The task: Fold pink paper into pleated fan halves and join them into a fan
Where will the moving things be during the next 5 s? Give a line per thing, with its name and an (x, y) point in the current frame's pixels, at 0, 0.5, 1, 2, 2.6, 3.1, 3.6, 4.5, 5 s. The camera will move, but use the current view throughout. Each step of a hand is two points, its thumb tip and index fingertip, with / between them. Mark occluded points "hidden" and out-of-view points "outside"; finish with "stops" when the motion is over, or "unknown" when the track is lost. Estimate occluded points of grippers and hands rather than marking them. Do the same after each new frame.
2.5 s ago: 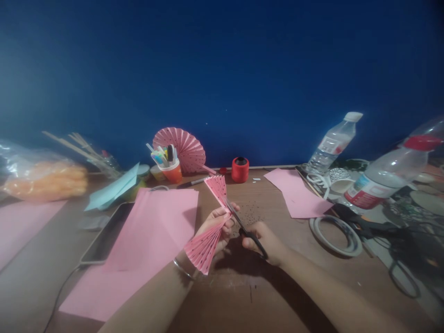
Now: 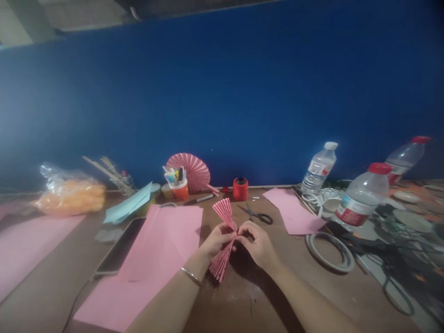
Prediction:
pleated pink paper strip: (231, 236) (231, 234) (223, 228) (229, 215) (239, 221) (241, 222) (246, 220) (256, 220) (257, 221)
left hand: (237, 234)/(236, 229) (237, 230)/(236, 226) (240, 237)/(239, 230) (235, 224)/(233, 221) (241, 231)/(239, 219) (242, 234)/(240, 224) (243, 236)/(244, 231) (241, 234)/(242, 232) (243, 235)/(245, 238)
right hand: (239, 236)/(240, 239) (238, 235)/(236, 226) (242, 231)/(243, 231) (240, 235)/(245, 243) (242, 225)/(240, 225) (241, 227)/(241, 229) (242, 226)/(241, 228) (252, 220)/(253, 226) (253, 220)/(253, 226)

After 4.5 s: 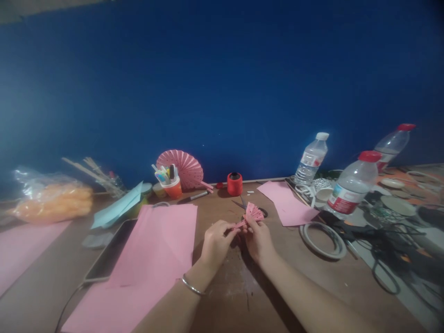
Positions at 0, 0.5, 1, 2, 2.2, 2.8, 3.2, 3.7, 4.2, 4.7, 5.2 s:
pleated pink paper strip: (250, 216) (251, 216) (254, 214) (249, 219) (252, 220) (243, 217) (251, 222) (242, 220) (244, 221) (241, 223) (240, 219)
left hand: (236, 230)/(237, 228) (238, 231)/(240, 234) (236, 229)/(237, 229) (230, 226)/(232, 225) (233, 227)/(233, 230) (231, 227)/(235, 223) (233, 229)/(237, 230) (230, 228)/(235, 227) (233, 230)/(237, 236) (234, 230)/(237, 238) (234, 226)/(239, 230)
right hand: (246, 215)/(247, 221) (248, 215)/(248, 222) (250, 213)/(252, 219) (236, 231)/(236, 216) (238, 228)/(237, 221) (249, 214)/(248, 211) (240, 230)/(241, 222) (250, 218)/(252, 217) (238, 229)/(238, 217) (242, 222)/(239, 223) (242, 221)/(241, 211)

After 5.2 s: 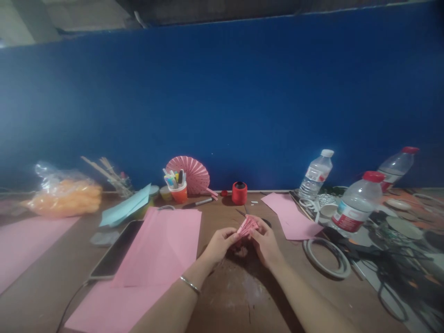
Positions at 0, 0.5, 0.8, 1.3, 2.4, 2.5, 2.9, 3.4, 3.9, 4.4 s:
pleated pink paper strip: (246, 228) (240, 229) (235, 225) (235, 227) (240, 245) (241, 246) (242, 252) (232, 239) (234, 248) (243, 262)
white tape roll with blue-printed core: (327, 256) (327, 256) (327, 256) (327, 256) (321, 253) (318, 251) (303, 248) (269, 234) (298, 233) (252, 235)
thin grey-white tape roll: (327, 261) (327, 261) (327, 261) (327, 261) (318, 257) (316, 255) (288, 260) (270, 237) (293, 231) (317, 254)
left hand: (240, 234)/(244, 238) (235, 230)/(235, 228) (223, 221)/(224, 217) (211, 218)/(212, 215) (255, 268)/(255, 255) (256, 268)/(254, 256) (254, 265)/(252, 263) (252, 268)/(258, 255) (241, 258)/(244, 259) (240, 243)/(242, 236)
right hand: (248, 230)/(247, 220) (247, 229)/(248, 220) (255, 224)/(258, 216) (259, 223)/(262, 216) (324, 262)/(323, 262) (323, 261)/(321, 261) (298, 253)/(297, 257) (272, 256)/(269, 256) (297, 247)/(291, 246) (262, 252)/(252, 249)

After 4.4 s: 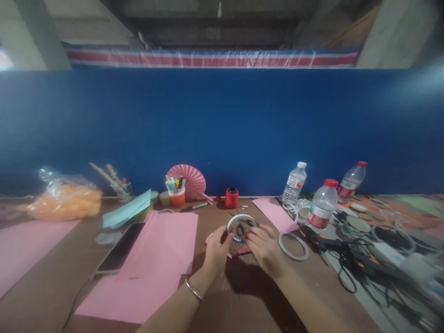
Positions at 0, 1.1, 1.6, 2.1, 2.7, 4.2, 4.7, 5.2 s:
white tape roll with blue-printed core: (242, 228) (227, 210) (225, 206) (226, 207) (233, 219) (229, 218) (228, 224) (254, 227)
left hand: (232, 234)/(234, 230) (222, 218)/(224, 216) (231, 217)/(232, 218) (231, 217)/(231, 219) (238, 221)/(234, 210) (226, 206)/(226, 206) (212, 197)/(211, 194) (213, 223)/(213, 222)
right hand: (250, 242)/(242, 240) (236, 213)/(234, 209) (238, 212)/(237, 213) (237, 213)/(238, 213) (241, 213)/(239, 213) (223, 233)/(241, 210) (234, 221)/(233, 226) (254, 225)/(250, 220)

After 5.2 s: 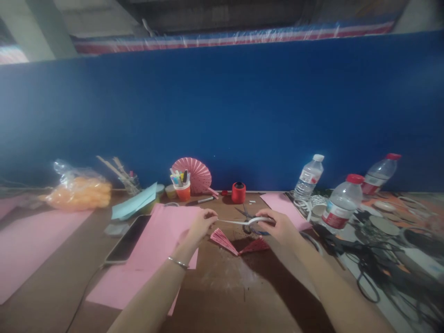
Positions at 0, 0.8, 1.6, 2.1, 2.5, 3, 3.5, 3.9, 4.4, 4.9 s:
white tape roll with blue-printed core: (262, 226) (268, 246) (275, 240) (283, 221) (275, 190) (249, 203) (239, 198) (245, 206) (252, 208) (234, 184)
left hand: (217, 219)/(217, 217) (220, 224)/(222, 223) (196, 198)/(192, 196) (189, 202)/(187, 201) (193, 209)/(187, 218) (242, 203)/(240, 197) (236, 201)/(230, 190) (232, 196)/(235, 197) (249, 207)/(257, 212) (241, 203)/(242, 191)
right hand: (261, 223)/(257, 217) (258, 231)/(257, 233) (270, 225)/(266, 226) (276, 217)/(272, 220) (272, 188)/(266, 191) (254, 196)/(246, 204) (241, 195)/(233, 194) (243, 194)/(237, 195) (253, 204)/(242, 197) (251, 220)/(256, 216)

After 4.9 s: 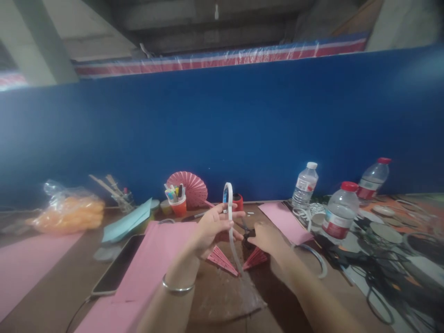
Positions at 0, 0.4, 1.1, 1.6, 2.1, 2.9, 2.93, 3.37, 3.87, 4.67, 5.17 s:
pleated pink paper strip: (239, 268) (239, 268) (239, 268) (239, 268) (239, 268) (239, 268) (239, 268) (239, 268) (239, 268) (238, 269) (231, 248)
black scissors: (250, 232) (253, 231) (261, 238) (257, 236) (258, 239) (269, 213) (266, 215) (265, 222) (262, 234) stops
white tape roll with blue-printed core: (228, 201) (222, 197) (228, 204) (237, 209) (239, 212) (215, 201) (214, 201) (219, 195) (207, 199) (198, 227) (198, 227)
white tape strip: hidden hidden hidden hidden (226, 270) (219, 262) (220, 261) (231, 263) (245, 233) (306, 253) (307, 266)
left hand: (236, 221)/(237, 207) (234, 224)/(233, 205) (232, 235)/(237, 212) (237, 245)/(245, 219) (237, 250)/(246, 222) (224, 228)/(226, 207) (224, 227)/(225, 206) (230, 229)/(225, 199) (214, 205)/(217, 207) (229, 265)/(231, 264) (215, 240)/(224, 236)
right hand: (251, 235)/(255, 230) (262, 237)/(262, 236) (271, 247)/(278, 257) (269, 246)/(276, 256) (266, 253)/(276, 255) (268, 222)/(273, 214) (267, 225)/(272, 218) (241, 221)/(239, 228) (264, 212)/(265, 215) (300, 207)/(301, 209) (311, 205)/(310, 209)

